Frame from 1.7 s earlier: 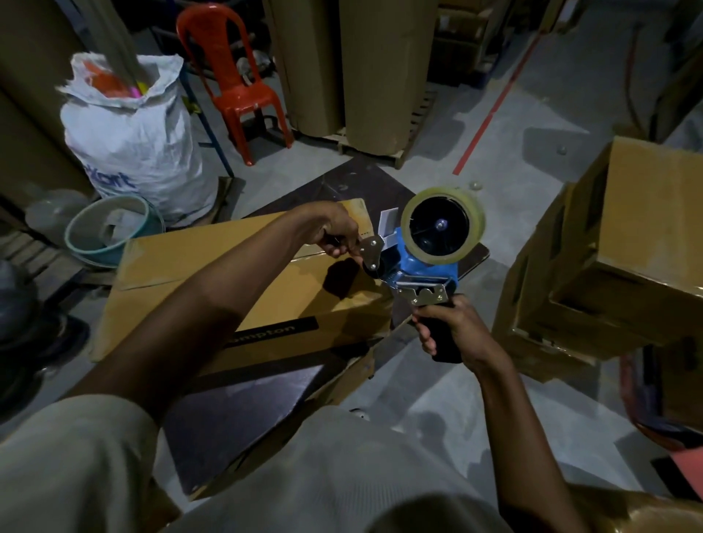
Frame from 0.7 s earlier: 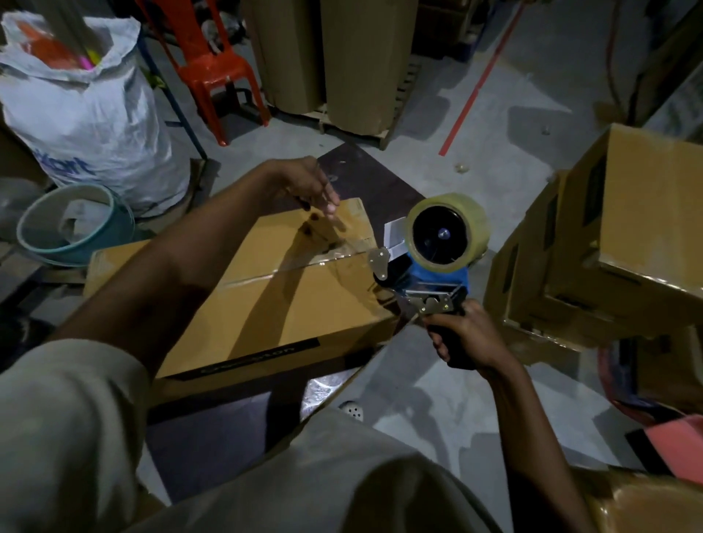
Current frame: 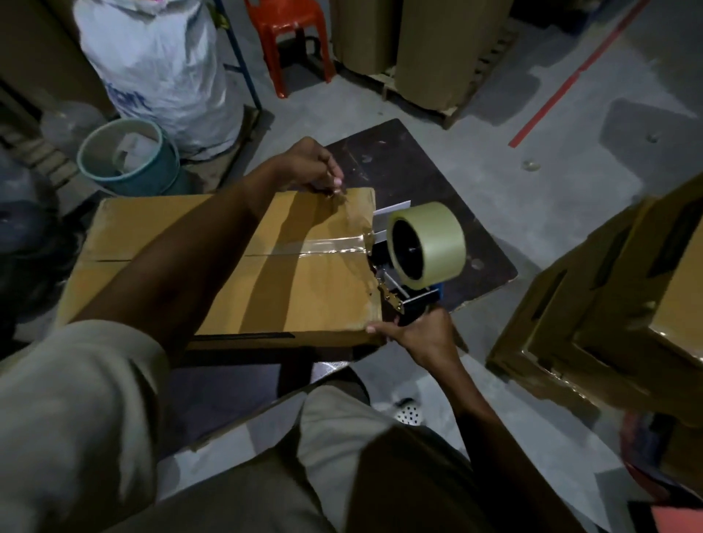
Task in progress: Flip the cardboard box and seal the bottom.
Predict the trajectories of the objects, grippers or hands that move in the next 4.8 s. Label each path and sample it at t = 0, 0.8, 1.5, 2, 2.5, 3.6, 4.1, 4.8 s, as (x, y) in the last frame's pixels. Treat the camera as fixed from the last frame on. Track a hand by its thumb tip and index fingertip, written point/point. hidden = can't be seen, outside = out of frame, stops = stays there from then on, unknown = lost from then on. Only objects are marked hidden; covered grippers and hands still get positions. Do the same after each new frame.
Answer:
blue tape dispenser with tape roll: (417, 269) (424, 162) (415, 147) (412, 142) (411, 144) (436, 164) (472, 238) (481, 273)
brown cardboard box with clear tape: (225, 269) (270, 238) (259, 242) (274, 258) stops
left hand: (339, 182)/(338, 179) (348, 121)/(349, 122) (353, 111)/(354, 112) (358, 118)/(354, 118) (354, 132)/(347, 128) (382, 130)/(374, 157) (435, 181)/(420, 196) (440, 185)/(432, 189)
right hand: (368, 327)/(398, 325) (408, 208)/(433, 210) (395, 190)/(415, 202) (394, 189)/(409, 199) (392, 187)/(411, 199) (421, 209)/(437, 226) (448, 288)/(446, 299) (458, 332)/(463, 345)

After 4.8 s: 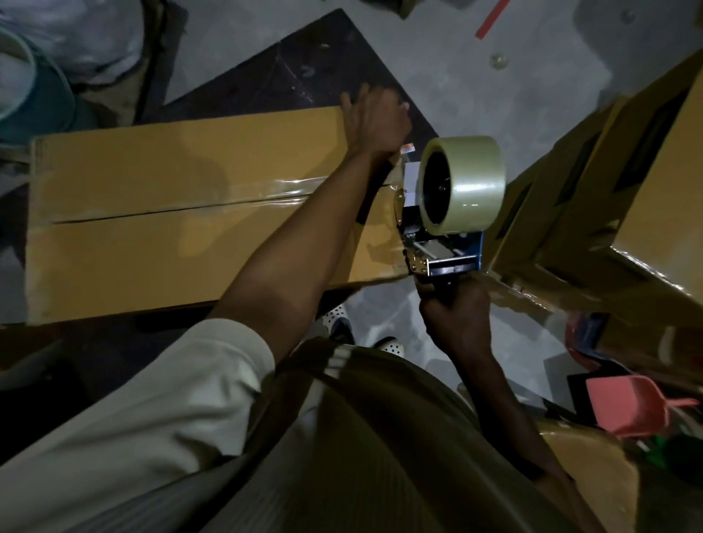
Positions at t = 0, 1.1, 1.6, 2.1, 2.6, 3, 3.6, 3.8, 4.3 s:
blue tape dispenser with tape roll: (448, 222) (460, 282) (457, 316) (434, 343) (464, 200) (439, 182) stops
left hand: (399, 107)/(390, 111) (398, 122)/(386, 109) (399, 121)/(387, 107) (396, 118)/(383, 105) (393, 112)/(382, 111) (394, 110)/(386, 117) (393, 108)/(384, 120) (394, 107)/(384, 121) (392, 112)/(381, 117)
right hand: (425, 288)/(431, 304) (435, 357)/(437, 365) (435, 394)/(439, 397) (428, 401)/(429, 417) (437, 246)/(466, 244) (433, 168)/(443, 170) (399, 211)/(407, 199) (402, 207)/(407, 196) (409, 226)/(416, 209)

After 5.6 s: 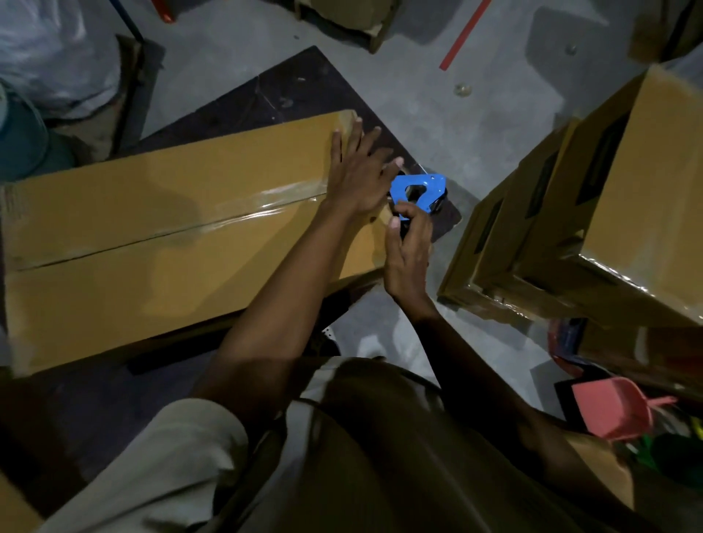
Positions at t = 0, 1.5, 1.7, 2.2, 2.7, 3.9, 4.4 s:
blue tape dispenser with tape roll: (416, 194) (425, 148) (366, 162) (342, 223) (353, 244) (279, 270) (256, 275)
brown cardboard box with clear tape: (198, 233) (307, 164) (304, 167) (339, 163) (348, 168) stops
left hand: (396, 156)/(388, 148) (298, 170)/(294, 155) (259, 196)/(214, 192) (272, 233)/(224, 224) (263, 247)/(313, 276) (204, 294)/(206, 299) (176, 268)/(185, 273)
right hand: (398, 218)/(395, 212) (403, 204)/(390, 194) (356, 221)/(342, 212) (343, 297)/(333, 279) (352, 334)/(348, 310) (278, 370)/(280, 344) (260, 375)/(261, 344)

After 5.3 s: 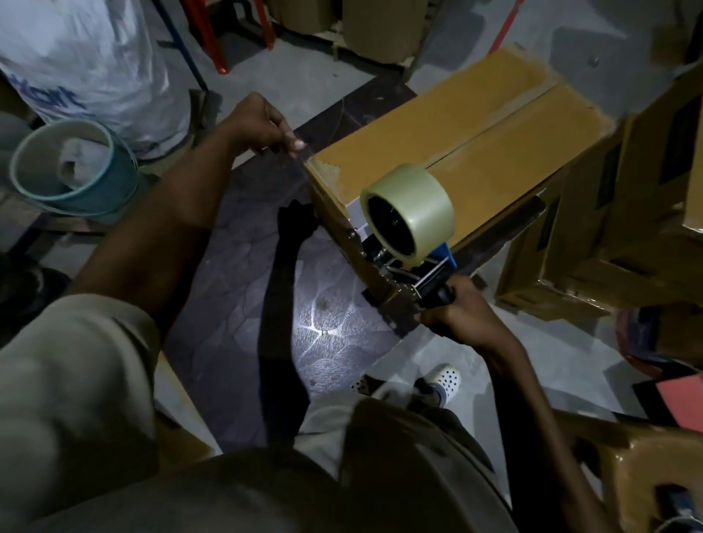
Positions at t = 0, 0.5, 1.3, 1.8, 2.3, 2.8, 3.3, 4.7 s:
blue tape dispenser with tape roll: (409, 242) (399, 244) (406, 241) (408, 244) (432, 286) (443, 308) (448, 315) (342, 329)
left hand: (304, 149)/(289, 148) (305, 157)/(294, 154) (315, 149)/(332, 158) (343, 164)/(335, 150) (334, 162)/(330, 147) (335, 160)/(331, 149) (333, 162)/(330, 150) (333, 170)/(314, 163)
right hand: (423, 316)/(424, 309) (412, 314)/(412, 303) (411, 315)/(412, 308) (406, 313)/(409, 309) (428, 337)/(437, 342) (441, 360)/(456, 375) (443, 366)/(457, 385) (365, 246)/(368, 223)

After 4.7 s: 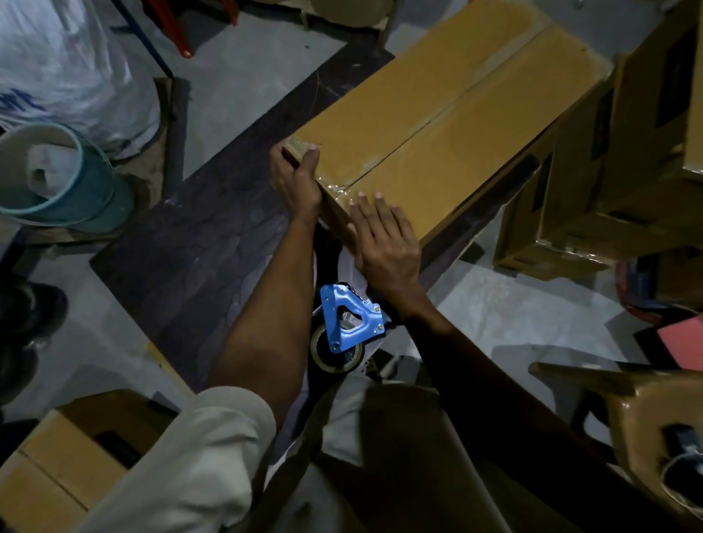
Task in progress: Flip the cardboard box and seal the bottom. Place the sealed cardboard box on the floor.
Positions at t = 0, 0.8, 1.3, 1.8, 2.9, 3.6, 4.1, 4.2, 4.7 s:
brown cardboard box with clear tape: (445, 121) (435, 140) (500, 131) outside outside stops
left hand: (315, 146)/(295, 142) (303, 153)/(298, 157) (447, 140)/(410, 130) outside outside (521, 289)/(487, 278) outside outside outside
right hand: (358, 224)/(358, 199) (381, 244)/(427, 222) (559, 180)/(602, 198) outside outside (536, 271)/(530, 258) outside outside outside

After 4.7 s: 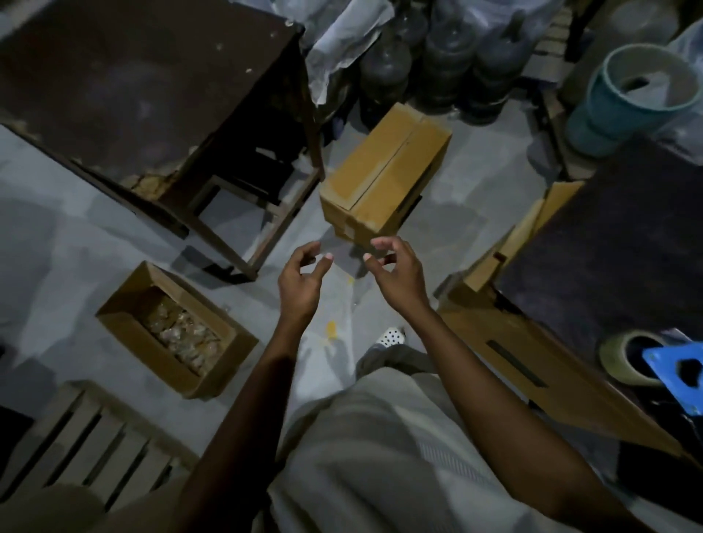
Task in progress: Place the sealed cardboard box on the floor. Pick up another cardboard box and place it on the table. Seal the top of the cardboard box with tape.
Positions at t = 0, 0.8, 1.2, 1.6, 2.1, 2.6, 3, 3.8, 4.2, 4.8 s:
blue tape dispenser with tape roll: (670, 370) (670, 370) (670, 370) (670, 370) (670, 370) (670, 370) (670, 370) (668, 361) outside outside
brown cardboard box with worn seam: (384, 170) (384, 170) (391, 191) (449, 154) (691, 136) outside outside outside stops
left hand: (331, 254)/(321, 244) (339, 193)/(324, 188) (348, 149)/(336, 154) (393, 53)/(376, 54) outside outside outside (686, 311)/(695, 315) (625, 321)/(636, 331) outside
right hand: (367, 255)/(372, 245) (371, 213)/(393, 227) (398, 174)/(407, 184) (473, 110)/(474, 140) outside outside outside (653, 389)/(694, 389) outside outside

